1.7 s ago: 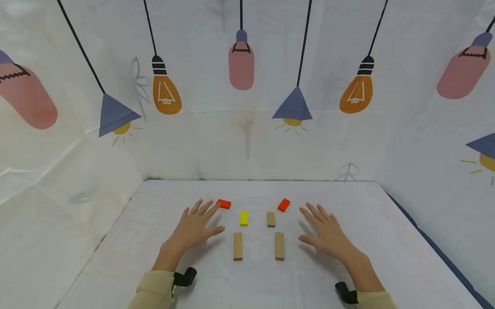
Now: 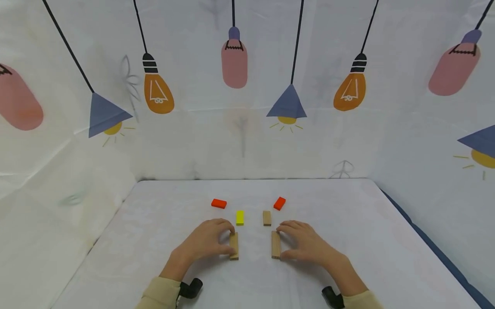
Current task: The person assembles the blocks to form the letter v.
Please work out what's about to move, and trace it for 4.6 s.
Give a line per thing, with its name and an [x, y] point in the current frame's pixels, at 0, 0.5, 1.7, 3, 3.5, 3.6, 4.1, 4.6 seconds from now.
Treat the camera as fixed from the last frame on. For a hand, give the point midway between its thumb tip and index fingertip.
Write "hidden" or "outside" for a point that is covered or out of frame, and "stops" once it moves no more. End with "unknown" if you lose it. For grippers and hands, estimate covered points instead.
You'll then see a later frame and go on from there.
long wooden block: [234, 245] [234, 246] [238, 246] [251, 248] stops
left hand: [235, 247] [237, 252] [237, 254] [252, 257] stops

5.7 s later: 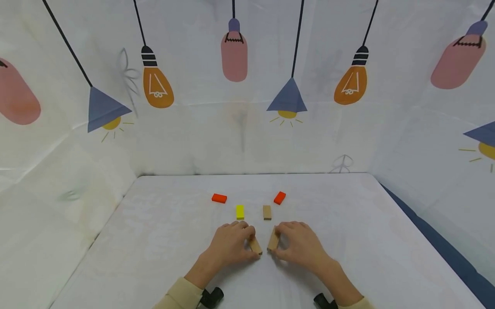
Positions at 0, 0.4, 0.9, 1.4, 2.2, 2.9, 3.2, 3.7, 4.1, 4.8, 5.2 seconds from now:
left hand: [256, 252] [256, 252] [256, 252] [255, 252] [255, 252] [255, 253] [255, 253] [255, 253] [258, 252] [265, 266] [267, 272]
right hand: [275, 247] [273, 249] [272, 250] [270, 251] [271, 251] [270, 252] [270, 252] [271, 248] [274, 241] [275, 233] [274, 227]

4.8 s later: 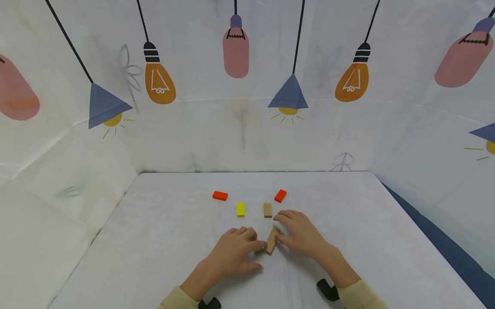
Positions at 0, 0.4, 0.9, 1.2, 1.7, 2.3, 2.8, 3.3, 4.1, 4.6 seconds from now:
left hand: [265, 263] [267, 268] [268, 271] stops
right hand: [276, 231] [275, 225] [273, 220] [274, 216] [269, 213] [268, 218] [269, 216] [269, 217] [273, 215] [277, 216]

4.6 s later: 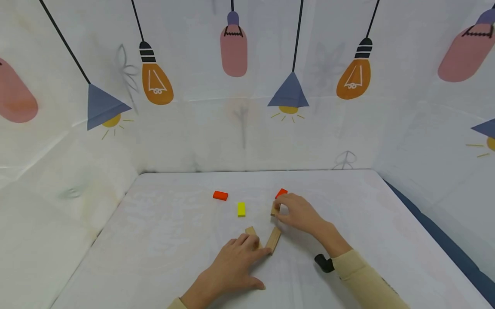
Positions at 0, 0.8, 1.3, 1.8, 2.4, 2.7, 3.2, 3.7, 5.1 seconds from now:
short wooden block: [275, 209] [283, 212] [283, 215] [281, 218] [282, 220] [281, 220] [281, 222] stops
right hand: [277, 216] [284, 220] [285, 223] stops

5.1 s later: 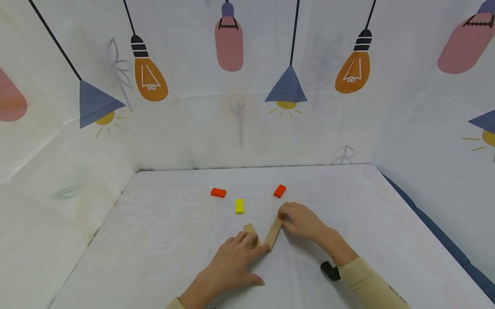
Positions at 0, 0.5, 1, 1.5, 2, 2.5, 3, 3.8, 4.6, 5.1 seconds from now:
right hand: [282, 223] [280, 216] [281, 210] [280, 206] [282, 204] [281, 198] [280, 194] [281, 196] stops

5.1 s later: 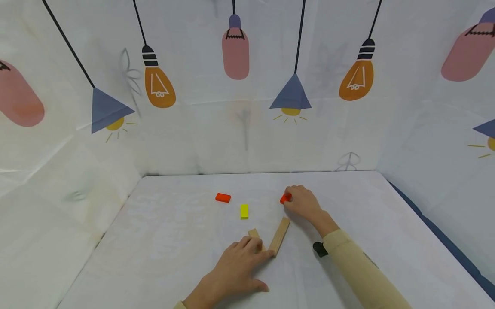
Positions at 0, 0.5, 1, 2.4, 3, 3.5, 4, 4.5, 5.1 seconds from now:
red block: [285, 198] [286, 199] [284, 201] [289, 207] [290, 209] stops
right hand: [289, 202] [288, 203] [285, 206] [291, 213] [292, 215] stops

